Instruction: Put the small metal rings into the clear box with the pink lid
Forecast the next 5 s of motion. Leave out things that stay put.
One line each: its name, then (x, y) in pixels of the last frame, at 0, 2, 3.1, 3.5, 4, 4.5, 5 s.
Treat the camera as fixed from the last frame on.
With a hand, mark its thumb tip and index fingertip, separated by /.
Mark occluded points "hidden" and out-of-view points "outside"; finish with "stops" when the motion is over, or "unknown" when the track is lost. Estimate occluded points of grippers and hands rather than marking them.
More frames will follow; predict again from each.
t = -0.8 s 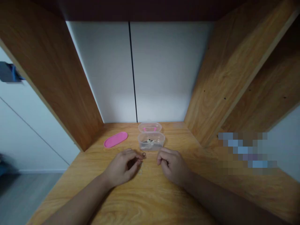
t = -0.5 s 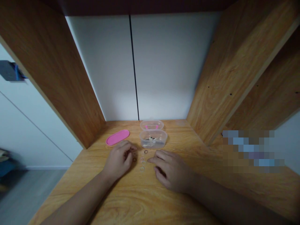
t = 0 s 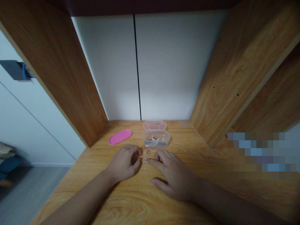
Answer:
small pale pink ring: (145, 161) hidden (148, 162) (154, 163) (153, 164) (154, 162) (157, 161)
small pale pink ring: hidden hidden hidden hidden (141, 151) (143, 150) (150, 160)
left hand: (139, 159)/(140, 158) (143, 155)/(144, 155) (135, 154)/(136, 154) (137, 157)/(139, 158) (139, 152)/(140, 151) (141, 150)/(139, 153) (151, 161)/(148, 158)

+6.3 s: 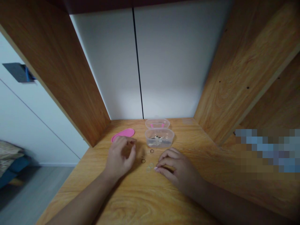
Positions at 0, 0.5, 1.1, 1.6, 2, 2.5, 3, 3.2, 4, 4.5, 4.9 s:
pink oval lid: (123, 134) (126, 137) (125, 133) (144, 136) (150, 138) (151, 138) (151, 137) stops
clear plastic box with hinged top: (160, 137) (160, 137) (160, 138) (152, 142) (151, 142) (151, 142) stops
small pale pink ring: (156, 168) (155, 169) (155, 169) (155, 169) (155, 169) (155, 169) (155, 169) (155, 169) (155, 170) (156, 171) (159, 163)
left hand: (135, 147)/(135, 144) (126, 141)/(119, 133) (125, 138)/(120, 132) (137, 145)/(137, 138) (139, 148)/(145, 139) (140, 149)/(147, 139) (142, 150)/(146, 137) (143, 152)/(147, 136) (149, 168)/(152, 168) (152, 173)/(153, 173) (153, 171)/(155, 172)
right hand: (157, 168)/(157, 170) (171, 149)/(169, 141) (169, 149)/(167, 139) (166, 155)/(160, 140) (165, 157)/(163, 136) (166, 157)/(162, 137) (166, 162)/(161, 140) (167, 161)/(162, 139) (159, 170)/(156, 170) (159, 171)/(158, 173) (162, 162)/(160, 162)

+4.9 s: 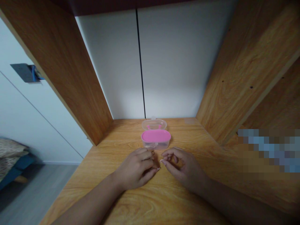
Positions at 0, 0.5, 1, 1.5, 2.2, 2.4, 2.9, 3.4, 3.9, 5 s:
small pale pink ring: (162, 161) (162, 159) (162, 156) (162, 161) (164, 158) (163, 157) (164, 156) (164, 153) (163, 152) (160, 161)
small pale pink ring: (158, 168) (156, 159) (155, 154) (156, 159) hidden hidden hidden hidden hidden hidden
left hand: (156, 169)/(158, 170) (153, 163)/(156, 162) (152, 160)/(158, 156) (154, 162)/(159, 160) (162, 181)/(162, 170) (163, 183)/(161, 181) (157, 167)/(159, 168) (154, 161)/(159, 156) (154, 159)/(159, 155) (157, 164)/(159, 161)
right hand: (165, 160)/(163, 160) (163, 158)/(158, 160) (164, 158)/(157, 157) (163, 162)/(161, 163) (164, 159)/(166, 159) (164, 159)/(166, 158) (164, 158)/(165, 158) (165, 156)/(160, 153) (165, 155)/(161, 154) (163, 162)/(159, 162)

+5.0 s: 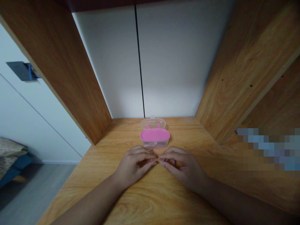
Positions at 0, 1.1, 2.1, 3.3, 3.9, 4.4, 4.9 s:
pink oval lid: (155, 135) (155, 135) (155, 135) (155, 135) (155, 135) (162, 139) (161, 140)
clear plastic box with hinged top: (155, 140) (155, 140) (155, 140) (155, 140) (156, 140) (162, 144) (162, 145)
small pale pink ring: (159, 160) (168, 164) (166, 160) (161, 163) (168, 146) (174, 139) (175, 139)
left hand: (155, 163)/(158, 160) (161, 173)/(161, 170) (160, 165)/(164, 163) (159, 163)/(157, 169) (144, 148)/(146, 135) (152, 156)/(154, 137) (151, 158)/(154, 138)
right hand: (162, 161)/(157, 161) (163, 169)/(157, 167) (162, 163)/(159, 165) (159, 166)/(154, 164) (166, 148)/(166, 149) (172, 140)/(172, 141) (174, 139)/(173, 139)

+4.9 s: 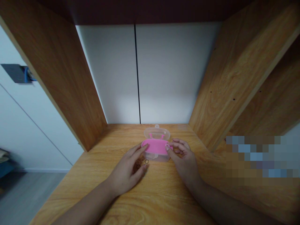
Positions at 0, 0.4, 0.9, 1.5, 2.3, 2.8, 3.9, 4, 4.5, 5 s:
small pale yellowish ring: (144, 174) (144, 174) (144, 174) (144, 174) (144, 174) (144, 174) (153, 171) (153, 171) (154, 168) (154, 166)
left hand: (145, 165)/(148, 145) (145, 164)/(148, 144) (144, 164)/(147, 143) (133, 163)/(137, 152) (139, 165)/(143, 161) (139, 163)/(140, 166) (148, 172)/(150, 174) (148, 171)/(150, 174) (149, 172)/(155, 170) (149, 170)/(153, 166)
right hand: (167, 146)/(167, 146) (169, 146)/(168, 145) (165, 157)/(168, 143) (166, 155)/(169, 141) (170, 160)/(167, 157) (169, 165)/(165, 165) (154, 170)/(149, 169) (154, 170)/(150, 171) (155, 169)/(152, 169) (155, 167)/(153, 167)

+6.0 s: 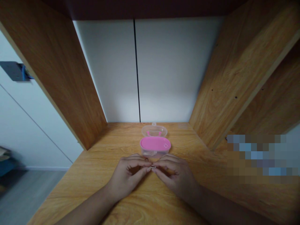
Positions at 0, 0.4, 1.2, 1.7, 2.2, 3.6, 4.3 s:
right hand: (153, 168)/(151, 168) (153, 167)/(151, 168) (153, 167)/(150, 166) (153, 168)/(149, 166) (151, 169)/(147, 166) (154, 169)/(151, 172) (155, 168)/(154, 174)

